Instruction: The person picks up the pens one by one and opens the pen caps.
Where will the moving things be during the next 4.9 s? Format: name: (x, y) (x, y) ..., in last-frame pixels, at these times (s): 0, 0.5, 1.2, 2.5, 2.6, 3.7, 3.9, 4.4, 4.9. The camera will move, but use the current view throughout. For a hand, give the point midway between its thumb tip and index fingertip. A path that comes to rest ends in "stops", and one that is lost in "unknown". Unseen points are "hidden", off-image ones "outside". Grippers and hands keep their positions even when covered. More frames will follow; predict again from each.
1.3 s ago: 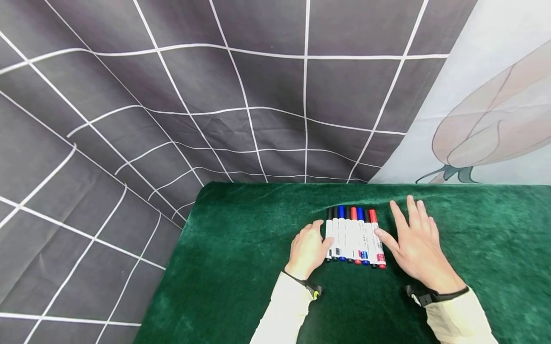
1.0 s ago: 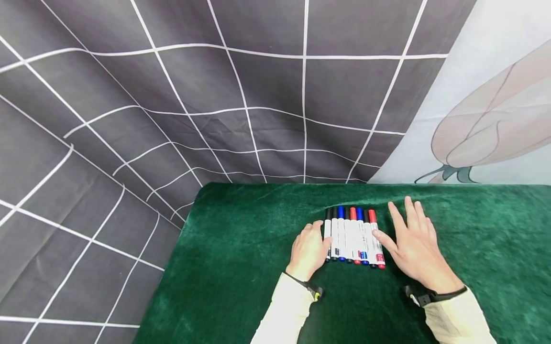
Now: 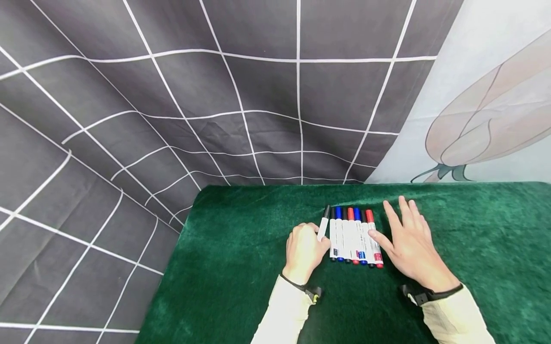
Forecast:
white marker with black end: (321, 232) (328, 233) (335, 238) (340, 243) stops
black marker cap: (327, 211) (347, 221) (359, 234) (354, 241) stops
left hand: (326, 236) (329, 235) (335, 239) (353, 242) (353, 242) (349, 249) stops
right hand: (384, 216) (375, 215) (363, 235) (360, 243) (361, 243) (358, 244) stops

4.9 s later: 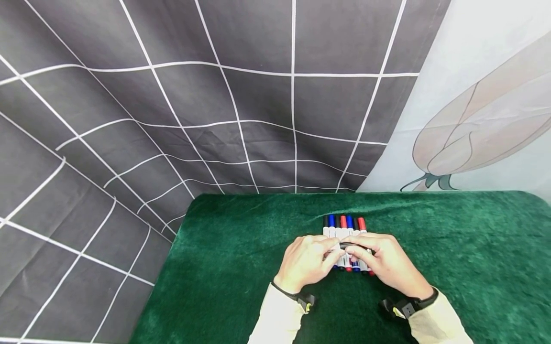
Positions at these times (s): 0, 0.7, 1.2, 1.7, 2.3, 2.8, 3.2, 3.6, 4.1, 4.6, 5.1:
white marker with black end: (332, 249) (333, 250) (333, 251) (333, 251) (333, 251) (333, 252) (328, 249) (326, 244) (310, 225) (292, 221) (292, 228)
black marker cap: (347, 246) (347, 246) (347, 248) (346, 249) (347, 249) (347, 249) (345, 242) (348, 234) (368, 218) (384, 222) (396, 225)
left hand: (340, 255) (340, 257) (341, 258) (340, 259) (341, 259) (341, 260) (338, 254) (337, 250) (313, 227) (297, 224) (298, 230)
right hand: (350, 247) (350, 248) (351, 251) (351, 251) (350, 252) (351, 252) (347, 243) (351, 234) (371, 219) (391, 224) (402, 230)

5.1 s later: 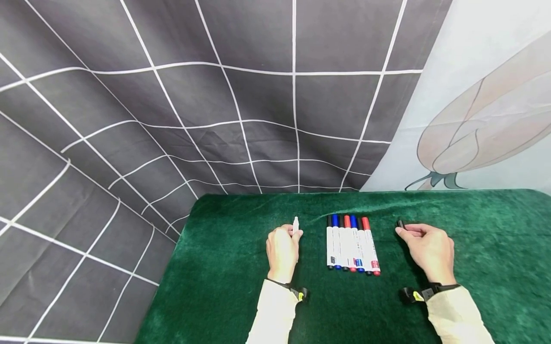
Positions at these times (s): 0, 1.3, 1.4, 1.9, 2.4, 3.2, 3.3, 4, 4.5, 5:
white marker with black end: (295, 228) (305, 234) (305, 234) (302, 227) stops
white marker with black end: (330, 247) (330, 247) (330, 247) (330, 247) (330, 247) (327, 240) (326, 238) (329, 234) stops
black marker cap: (329, 221) (329, 221) (329, 221) (329, 221) (329, 221) (328, 222) (330, 220) (347, 222) (356, 234) (355, 234)
left hand: (301, 230) (311, 232) (311, 232) (314, 227) (331, 240) (332, 251) (331, 250) (329, 244) (329, 245) (343, 235)
right hand: (407, 229) (407, 235) (407, 235) (412, 229) (411, 218) (397, 221) (395, 221) (370, 225) (361, 233) (362, 232)

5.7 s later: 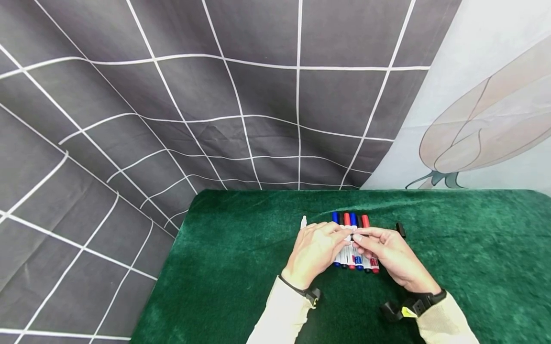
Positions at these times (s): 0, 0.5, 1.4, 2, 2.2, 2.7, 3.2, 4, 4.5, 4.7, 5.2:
left hand: (355, 236) (353, 238) (351, 247) (351, 252) (353, 251) (348, 253) (348, 250) (350, 254) stops
right hand: (358, 237) (359, 240) (357, 241) (356, 241) (356, 242) (357, 241) (359, 240) (358, 246) stops

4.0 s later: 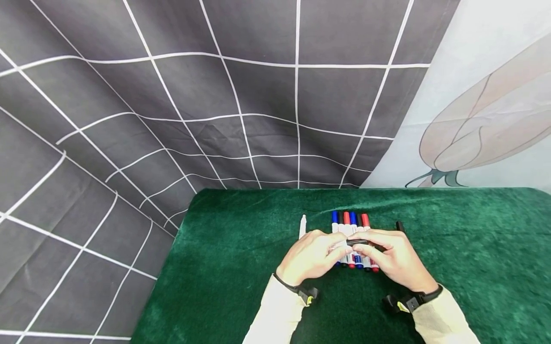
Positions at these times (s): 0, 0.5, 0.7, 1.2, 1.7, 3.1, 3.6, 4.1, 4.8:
white marker with black end: (339, 246) (339, 246) (339, 247) (339, 246) (339, 246) (328, 231) (307, 219) (294, 216) (291, 220)
black marker cap: (356, 242) (356, 243) (356, 244) (355, 244) (355, 244) (362, 225) (377, 213) (401, 211) (408, 218)
left hand: (349, 253) (351, 254) (351, 254) (351, 255) (349, 254) (337, 235) (313, 220) (300, 216) (296, 220)
right hand: (358, 245) (358, 248) (358, 248) (358, 249) (357, 248) (372, 225) (384, 214) (408, 214) (417, 221)

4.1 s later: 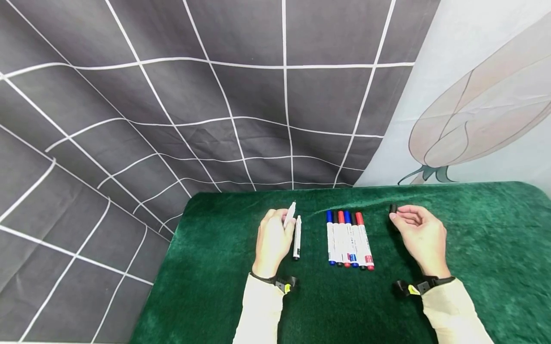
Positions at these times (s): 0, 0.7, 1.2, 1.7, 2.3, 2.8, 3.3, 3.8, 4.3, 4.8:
white marker with black end: (288, 217) (287, 220) (290, 222) (292, 230) (293, 232) (293, 233) (294, 233) (294, 228) stops
black marker cap: (393, 208) (401, 215) (401, 219) (400, 221) (399, 221) stops
left hand: (294, 216) (291, 220) (293, 224) (296, 225) (297, 225) (297, 225) (296, 225) (296, 220) (327, 229) (333, 236)
right hand: (401, 212) (409, 218) (409, 221) (409, 223) (408, 224) (408, 224) (407, 224) (410, 221) (409, 217) (408, 216)

